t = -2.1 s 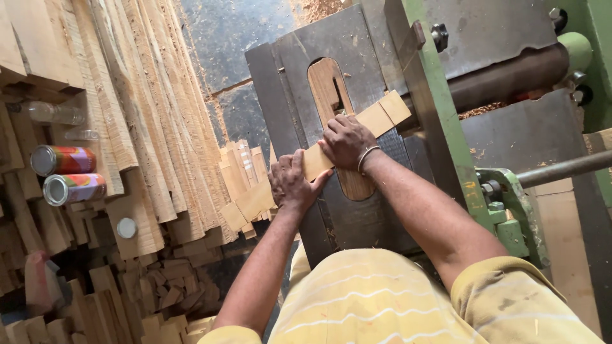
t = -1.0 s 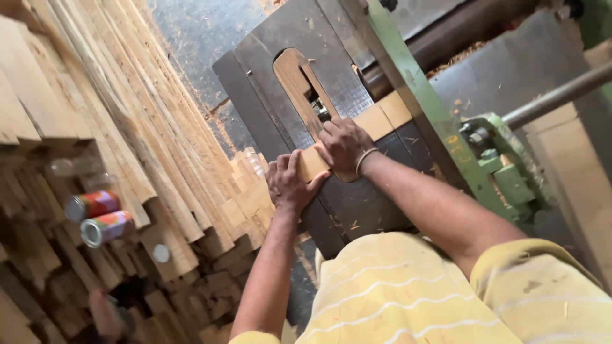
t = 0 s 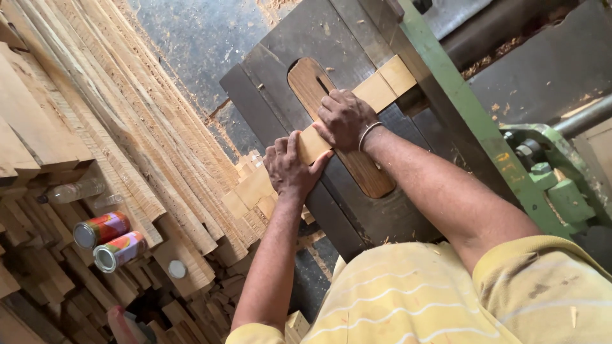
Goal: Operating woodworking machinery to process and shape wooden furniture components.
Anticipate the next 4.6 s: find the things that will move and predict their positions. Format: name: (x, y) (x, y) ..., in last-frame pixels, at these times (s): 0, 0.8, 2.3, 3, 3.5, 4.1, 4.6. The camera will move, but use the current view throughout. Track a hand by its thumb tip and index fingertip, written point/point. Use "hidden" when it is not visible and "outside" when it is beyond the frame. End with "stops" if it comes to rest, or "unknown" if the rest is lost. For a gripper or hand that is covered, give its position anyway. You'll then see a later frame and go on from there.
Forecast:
light wooden rail with tenons and mortises: (318, 139) (334, 174) (292, 159) (322, 177) (318, 164) (314, 154) (312, 149)
left hand: (331, 153)/(298, 133) (353, 186)/(321, 161) (341, 211)/(331, 199) (332, 195)/(308, 166) (327, 181)/(301, 155) (324, 171)/(295, 146) (323, 166)/(293, 143)
right hand: (315, 126)/(325, 117) (341, 159)/(350, 151) (312, 177)/(302, 143) (337, 166)/(348, 151) (330, 154)/(341, 136) (325, 141)/(336, 125) (322, 137)/(331, 123)

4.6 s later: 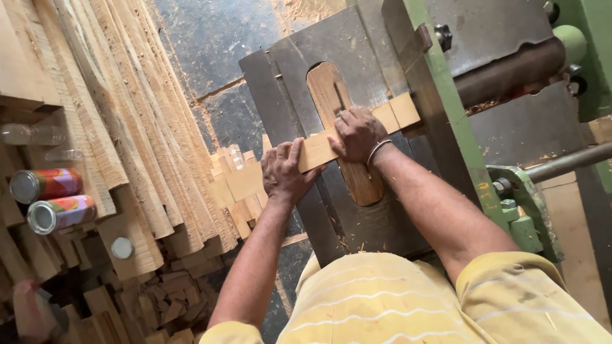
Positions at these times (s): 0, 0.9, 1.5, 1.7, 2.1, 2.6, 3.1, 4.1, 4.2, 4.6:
light wooden rail with tenons and mortises: (318, 150) (307, 153) (331, 164) (330, 153) (327, 139) (315, 137) (333, 172) (294, 199) (294, 225) (288, 286)
left hand: (323, 169)/(300, 140) (318, 173)/(290, 148) (338, 182)/(312, 152) (336, 172)/(310, 143) (332, 157)/(304, 129) (327, 155)/(295, 131) (343, 188)/(317, 159) (306, 222)/(277, 194) (304, 246)/(279, 219) (276, 281)/(253, 270)
right hand: (330, 139)/(341, 129) (319, 142)/(328, 129) (339, 158)/(354, 143) (336, 147)/(352, 132) (332, 132)/(346, 116) (322, 129)/(336, 113) (343, 161)/(355, 149) (305, 188)/(314, 173) (311, 212)/(316, 195) (418, 289)/(420, 267)

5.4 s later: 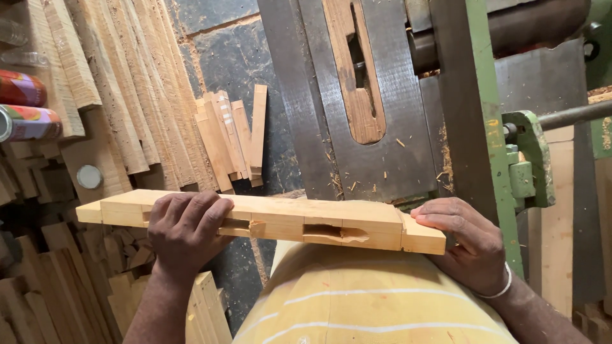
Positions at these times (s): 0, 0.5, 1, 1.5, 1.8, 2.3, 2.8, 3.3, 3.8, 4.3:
light wooden rail with tenons and mortises: (263, 221) (286, 227) (284, 226) (292, 200) (284, 217) (241, 201) (271, 239) (221, 146) stops
light wooden rail with tenons and mortises: (557, 220) (557, 220) (557, 220) (557, 220) (557, 220) hidden hidden hidden (579, 219) outside
left hand: (244, 212)/(224, 201) (260, 237)/(260, 209) (268, 222)/(267, 216) (262, 200)/(258, 204) (286, 225)/(290, 214) (253, 233)/(257, 213) (272, 235)/(274, 237) (191, 224)/(176, 224) (243, 199)/(234, 194) (223, 159)/(213, 154)
right hand: (410, 238)/(421, 217) (452, 199)/(417, 192) (452, 187)/(409, 193) (428, 181)/(410, 203) (395, 185)/(394, 186) (408, 181)/(405, 181) (427, 167)/(423, 169) (476, 168)/(475, 172) (548, 246)/(602, 242) outside

